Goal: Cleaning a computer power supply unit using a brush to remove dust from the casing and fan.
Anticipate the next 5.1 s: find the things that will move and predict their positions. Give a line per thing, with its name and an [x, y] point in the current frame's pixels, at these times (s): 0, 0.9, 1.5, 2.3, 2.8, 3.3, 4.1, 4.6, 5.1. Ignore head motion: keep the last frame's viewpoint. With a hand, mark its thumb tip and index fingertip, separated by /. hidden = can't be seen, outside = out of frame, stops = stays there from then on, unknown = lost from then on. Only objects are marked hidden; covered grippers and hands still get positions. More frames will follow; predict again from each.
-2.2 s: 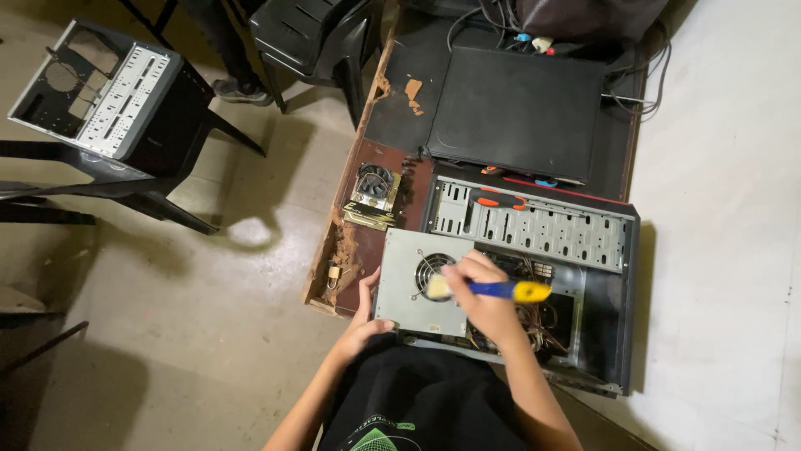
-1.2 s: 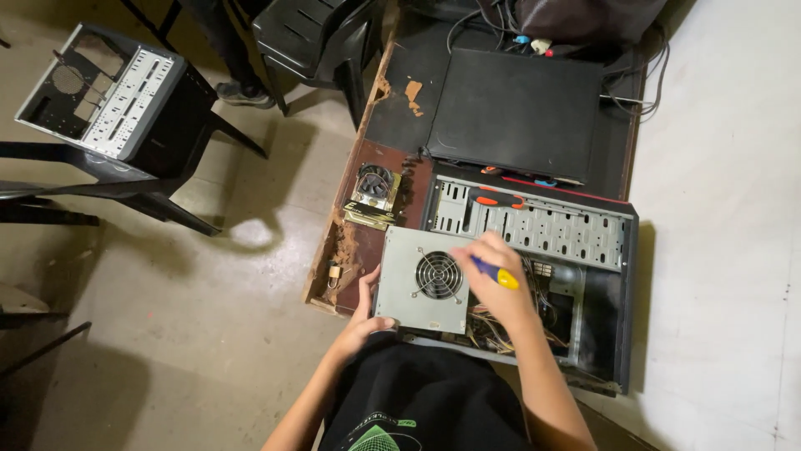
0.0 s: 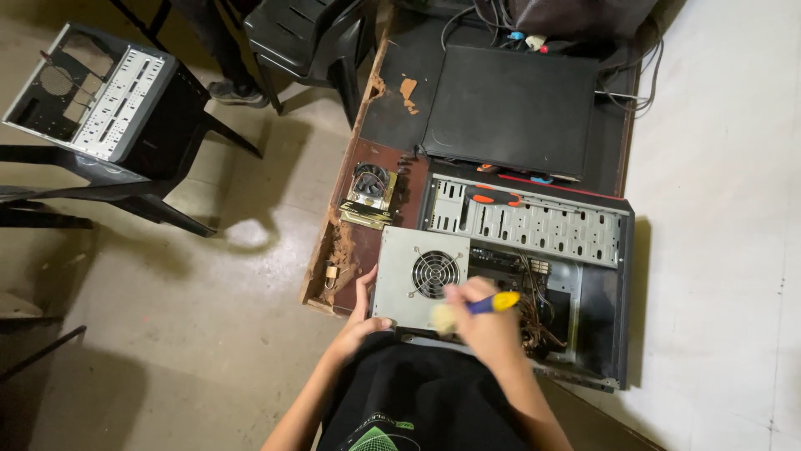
gray power supply unit: [421, 279] [393, 274] [390, 272] [410, 280] [420, 285] [414, 282] [417, 284] [414, 282] [421, 285]
blue and yellow paintbrush: [477, 308] [450, 287] [444, 283] [447, 271] [454, 265] [461, 259] [463, 323] [512, 344] [499, 352]
left hand: [388, 321]/[378, 268] [386, 327]/[345, 271] [411, 317]/[351, 268] [406, 338]/[367, 260] [385, 339]/[385, 234] [392, 240]/[410, 227] [398, 242]/[410, 232] [393, 241]/[406, 234] [406, 243]/[417, 234]
right hand: [447, 291]/[453, 305] [450, 294]/[447, 298] [438, 287]/[432, 289] [429, 288]/[419, 273] [423, 286]/[418, 274] [428, 269]/[445, 266] [443, 307]/[448, 328] [504, 315]/[479, 310] [477, 323]/[461, 323]

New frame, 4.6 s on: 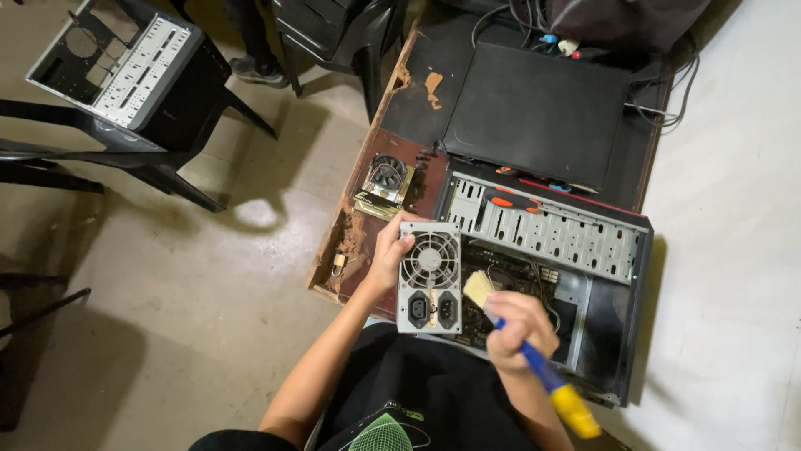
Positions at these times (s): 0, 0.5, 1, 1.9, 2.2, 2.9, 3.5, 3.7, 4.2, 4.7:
blue and yellow paintbrush: [526, 351] [515, 357] [504, 334] [530, 331] [480, 324] [474, 332] [488, 320] [487, 321] [517, 306] [485, 288]
right hand: [522, 321]/[493, 313] [496, 326]/[476, 324] [475, 311]/[466, 327] [502, 307]/[481, 313] [452, 316]/[458, 333] [442, 328]/[435, 339] [460, 307]/[457, 336] [459, 302]/[454, 314] [487, 285]/[481, 320] [451, 278]/[446, 272]

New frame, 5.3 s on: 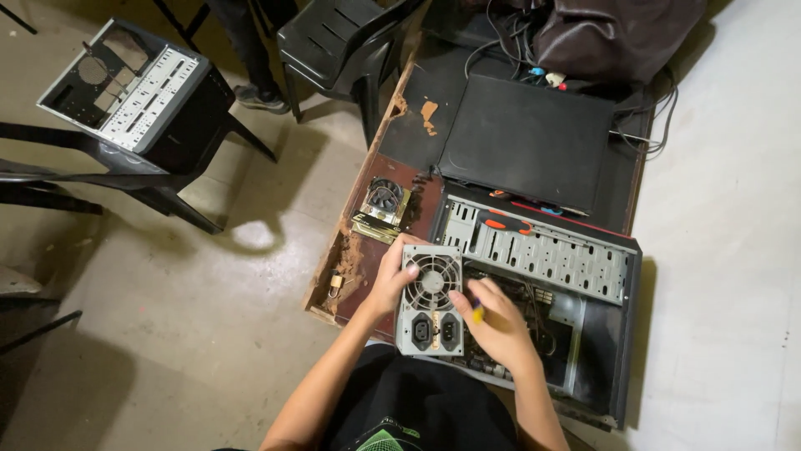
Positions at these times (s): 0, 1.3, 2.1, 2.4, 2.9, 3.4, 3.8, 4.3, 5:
blue and yellow paintbrush: [478, 309] [518, 306] [496, 286] [472, 284] [488, 293] [494, 301] [498, 289] [503, 295] [488, 282]
left hand: [420, 268]/[426, 251] [414, 289]/[400, 240] [417, 286]/[402, 236] [417, 288]/[403, 238] [412, 285]/[399, 237] [411, 283]/[399, 238] [408, 285]/[399, 241] [396, 283]/[393, 245] [406, 286]/[398, 242]
right hand: [452, 295]/[466, 290] [466, 286]/[459, 273] [440, 270]/[445, 264] [439, 259]/[441, 256] [435, 275]/[439, 269] [451, 294]/[450, 292] [457, 278]/[458, 274] [459, 271]/[463, 263] [459, 265]/[461, 257]

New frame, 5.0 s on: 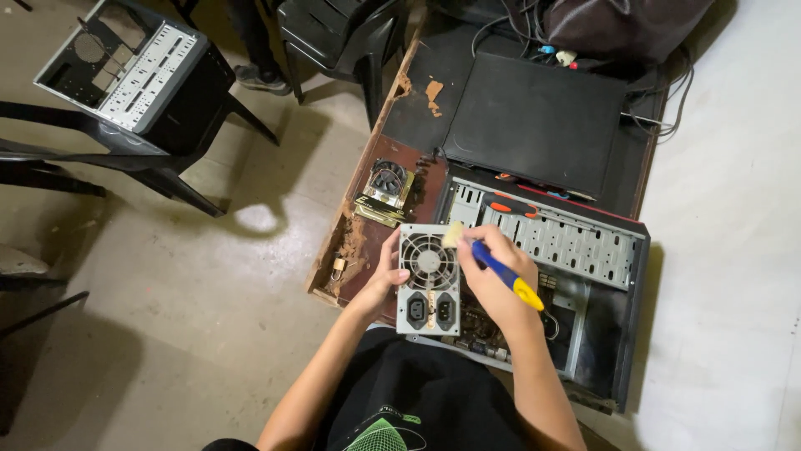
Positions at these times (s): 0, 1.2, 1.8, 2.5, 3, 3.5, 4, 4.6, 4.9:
blue and yellow paintbrush: [493, 266] [517, 269] [506, 255] [516, 270] [543, 278] [511, 289] [510, 271] [520, 251] [494, 252]
left hand: [409, 270]/[402, 226] [435, 281]/[408, 225] [429, 270]/[405, 216] [430, 271]/[405, 220] [427, 269]/[409, 218] stops
right hand: [463, 248]/[465, 241] [485, 238]/[485, 232] [476, 236]/[478, 231] [479, 252]/[482, 249] [502, 253]/[503, 250] [458, 277]/[460, 269] [462, 276]/[461, 270] [481, 228]/[485, 222] [462, 228]/[465, 221]

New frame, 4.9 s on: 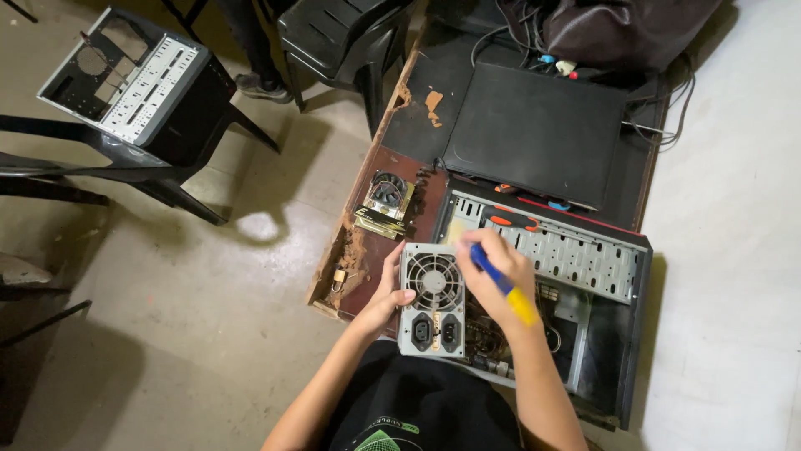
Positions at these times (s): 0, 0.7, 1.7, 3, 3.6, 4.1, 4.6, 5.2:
blue and yellow paintbrush: [492, 272] [495, 260] [519, 291] [511, 329] [552, 355] [543, 334] [506, 305] [533, 292]
right hand: [460, 248]/[463, 240] [462, 238]/[464, 229] [470, 283]/[476, 280] [468, 331]/[474, 340] [492, 333]/[494, 335] [484, 311]/[485, 313] [469, 303]/[476, 309] [486, 271]/[485, 271]

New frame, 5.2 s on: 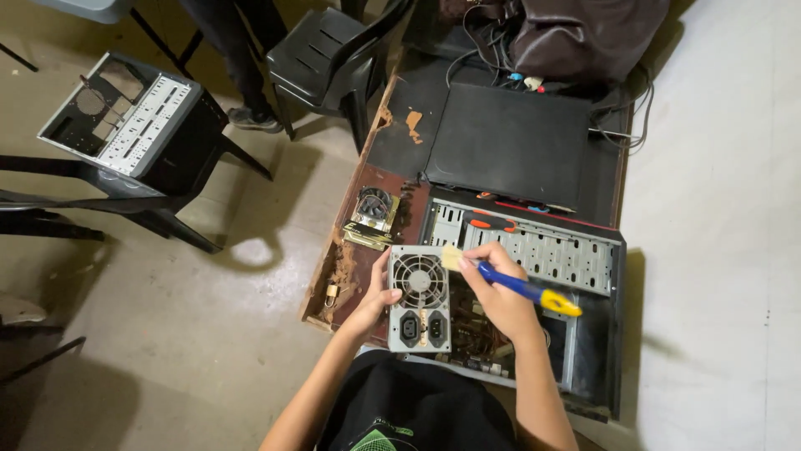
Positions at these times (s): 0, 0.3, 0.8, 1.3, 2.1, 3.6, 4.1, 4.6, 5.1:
blue and yellow paintbrush: [508, 281] [509, 291] [480, 327] [502, 341] [500, 321] [474, 346] [465, 340] [453, 353] [491, 293]
right hand: [465, 264]/[464, 265] [462, 269]/[461, 275] [443, 325]/[458, 341] [454, 328]/[467, 344] [459, 339]/[469, 348] [425, 322]/[431, 331] [431, 349]/[437, 359] [414, 327]/[431, 337] [454, 272]/[461, 276]

